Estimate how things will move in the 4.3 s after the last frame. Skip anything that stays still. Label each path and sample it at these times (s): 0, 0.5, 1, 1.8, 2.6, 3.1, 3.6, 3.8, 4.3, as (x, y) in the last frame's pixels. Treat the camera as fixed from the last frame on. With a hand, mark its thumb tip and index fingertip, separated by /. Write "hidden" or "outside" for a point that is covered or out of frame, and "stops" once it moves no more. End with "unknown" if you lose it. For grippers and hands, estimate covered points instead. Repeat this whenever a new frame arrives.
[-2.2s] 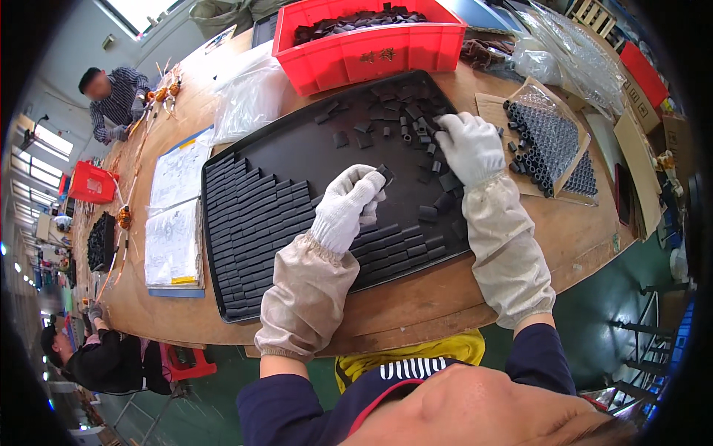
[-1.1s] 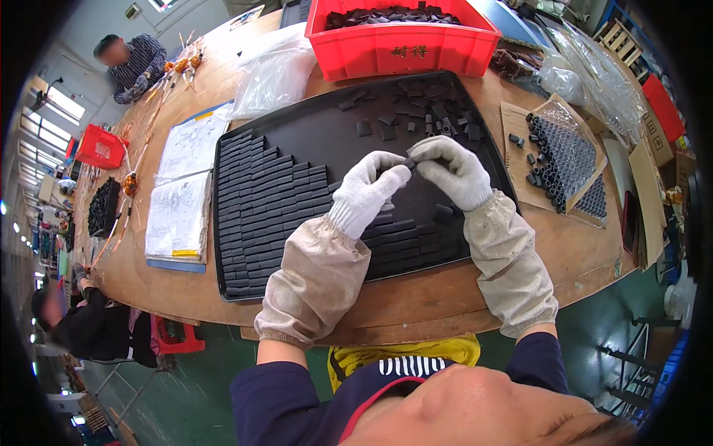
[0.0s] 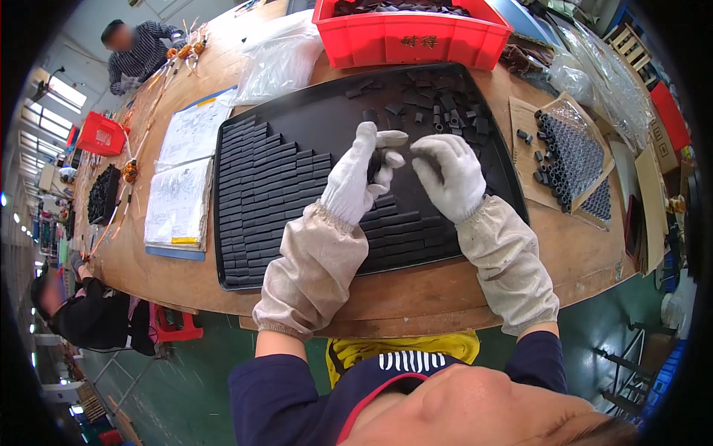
small black sleeve: (375, 163) (393, 156) (411, 149) (415, 154) (421, 161) (416, 155) (385, 187) (380, 193) hidden
left hand: (366, 123)/(400, 140) (405, 149)/(418, 155) (405, 151)/(412, 152) (414, 163)/(410, 147) (418, 172)/(412, 159) (412, 159)/(410, 156) (383, 133)/(390, 130) (375, 126)/(392, 130) (383, 132)/(418, 159)
right hand: (421, 162)/(418, 150) (418, 168)/(416, 151) (461, 133)/(464, 124) (448, 166)/(457, 153) (431, 153)/(429, 137) (427, 155)/(422, 130) (405, 193)/(395, 181) (408, 192)/(391, 183) (413, 177)/(404, 161)

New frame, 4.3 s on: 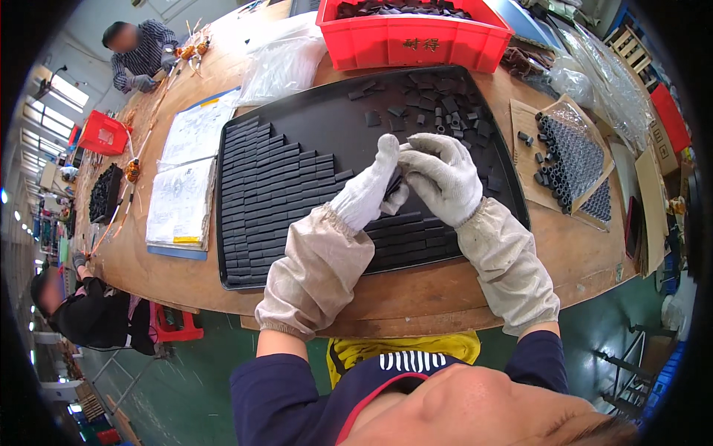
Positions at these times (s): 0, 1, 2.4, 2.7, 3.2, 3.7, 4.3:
small black sleeve: (396, 176) (417, 153) (423, 166) (406, 207) stops
small black sleeve: hidden hidden hidden hidden (393, 182) (404, 169) (418, 153)
left hand: (385, 133)/(420, 161) (414, 155)/(415, 157) (410, 158)/(400, 144) (405, 147)/(404, 139) (390, 136)/(416, 151) (419, 161)/(418, 161) (415, 156)/(416, 154)
right hand: (415, 178)/(407, 162) (465, 145)/(469, 134) (428, 177)/(422, 162) (425, 204)/(414, 197) (420, 174)/(413, 158) (428, 167)/(423, 155) (463, 143)/(460, 130)

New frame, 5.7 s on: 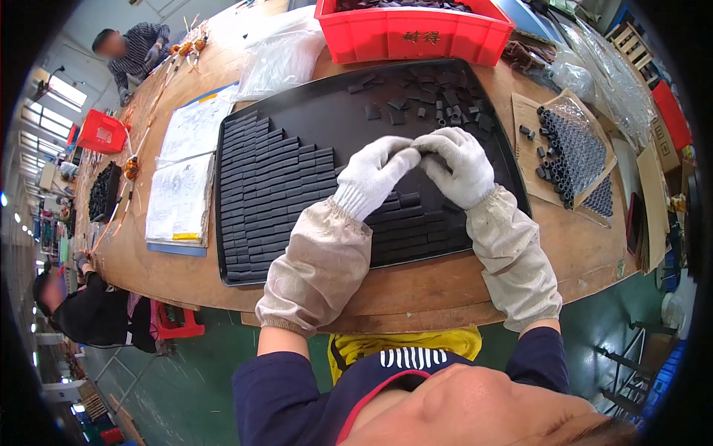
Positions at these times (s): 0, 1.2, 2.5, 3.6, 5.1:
small black sleeve: (422, 155) (410, 197) hidden hidden hidden
small black sleeve: hidden hidden hidden (369, 138) (412, 150)
left hand: (411, 153)/(411, 143) (410, 145)/(412, 139) (415, 144)/(417, 147) (374, 139)/(378, 116) (408, 150)/(410, 131)
right hand: (428, 162)/(421, 146) (430, 195)/(417, 198) (412, 175)/(408, 160) (433, 144)/(431, 134) (428, 147)/(433, 130)

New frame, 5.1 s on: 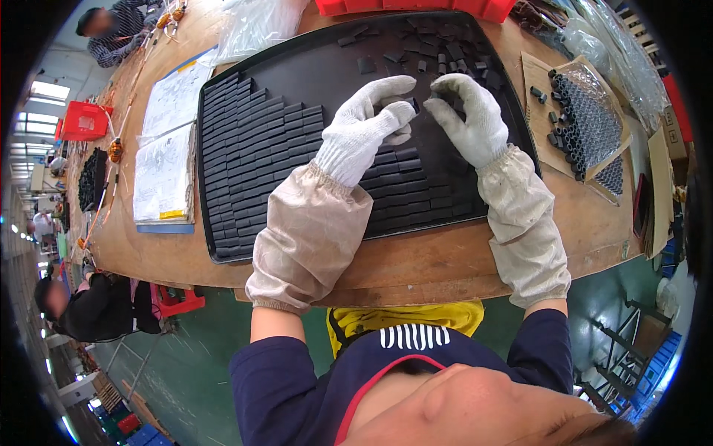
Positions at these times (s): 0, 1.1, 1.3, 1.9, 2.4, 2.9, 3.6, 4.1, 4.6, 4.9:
small black sleeve: hidden hidden hidden hidden hidden hidden (380, 93) (409, 113) stops
left hand: (407, 107)/(408, 86) (409, 111)/(417, 101) (414, 116)/(418, 106) (242, 76)/(244, 66) (243, 83)/(245, 72) (318, 75)/(327, 47) (363, 91)/(376, 79) (407, 117)/(415, 104) (401, 118)/(404, 108) (406, 123)/(408, 112)
right hand: (429, 104)/(435, 85) (427, 117)/(425, 100) (425, 122)/(422, 106) (420, 114)/(416, 93) (422, 112)/(418, 92) (496, 67)/(500, 54) (468, 78)/(474, 68) (424, 117)/(417, 107) (421, 112)/(422, 98) (420, 114)/(422, 102)

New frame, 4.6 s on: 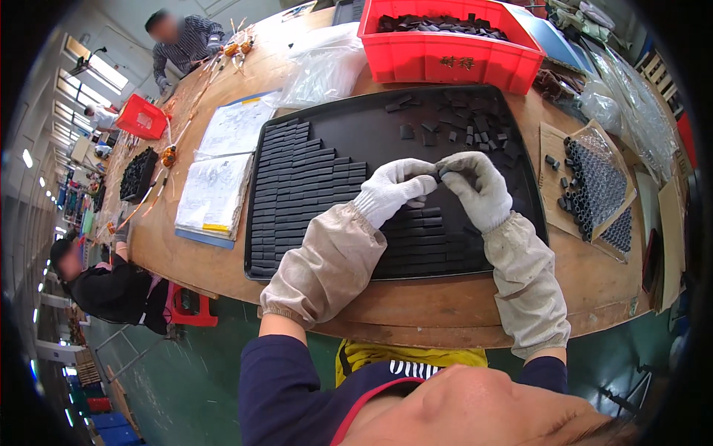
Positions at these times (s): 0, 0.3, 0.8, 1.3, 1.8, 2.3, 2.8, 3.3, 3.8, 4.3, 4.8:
small black sleeve: (407, 132) (407, 132) (407, 132) (407, 132) (407, 132) (407, 132) (407, 132) (408, 135) (430, 170) stops
left hand: (430, 181)/(434, 173) (433, 185)/(437, 176) (378, 142)/(384, 128) (302, 123)/(303, 113) (289, 125)/(305, 114) (291, 126)/(307, 116) (359, 118)/(363, 107) (408, 140)/(417, 128) (424, 174)/(433, 161) (434, 190)/(437, 172) (424, 184)/(426, 172)
right hand: (447, 177)/(448, 165) (446, 179)/(449, 168) (449, 174)/(453, 164) (449, 175)/(449, 168) (442, 178)/(445, 172) (441, 180)/(443, 174) (438, 187)/(441, 180) (456, 164)/(458, 156) (484, 166)/(486, 153) (450, 186)/(435, 172) (444, 181)/(446, 165)

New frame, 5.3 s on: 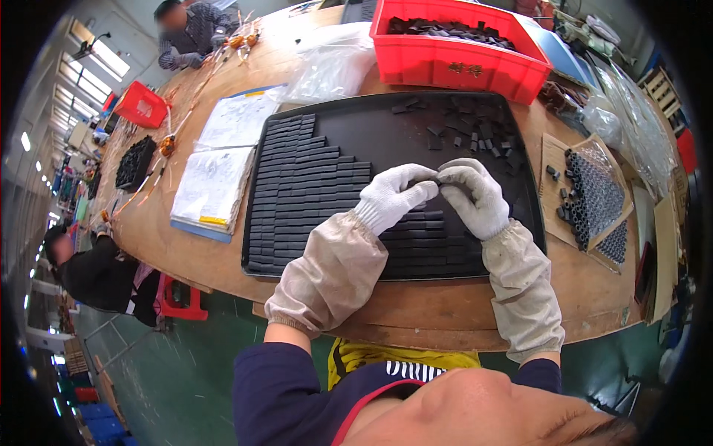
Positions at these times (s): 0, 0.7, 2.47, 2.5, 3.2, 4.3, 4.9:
small black sleeve: (435, 143) (435, 143) (422, 141) (422, 141) (440, 161) (448, 171) (449, 173)
left hand: (432, 188)/(433, 179) (316, 137)/(316, 130) (426, 146)/(418, 138) (426, 148)/(418, 138) (432, 164)/(427, 158) (440, 179)/(441, 172) (440, 181)/(441, 173)
right hand: (446, 191)/(443, 179) (449, 181)/(448, 170) (485, 166)/(492, 156) (485, 166)/(492, 156) (452, 176)/(454, 161) (458, 168)/(457, 161) (453, 181)/(452, 168)

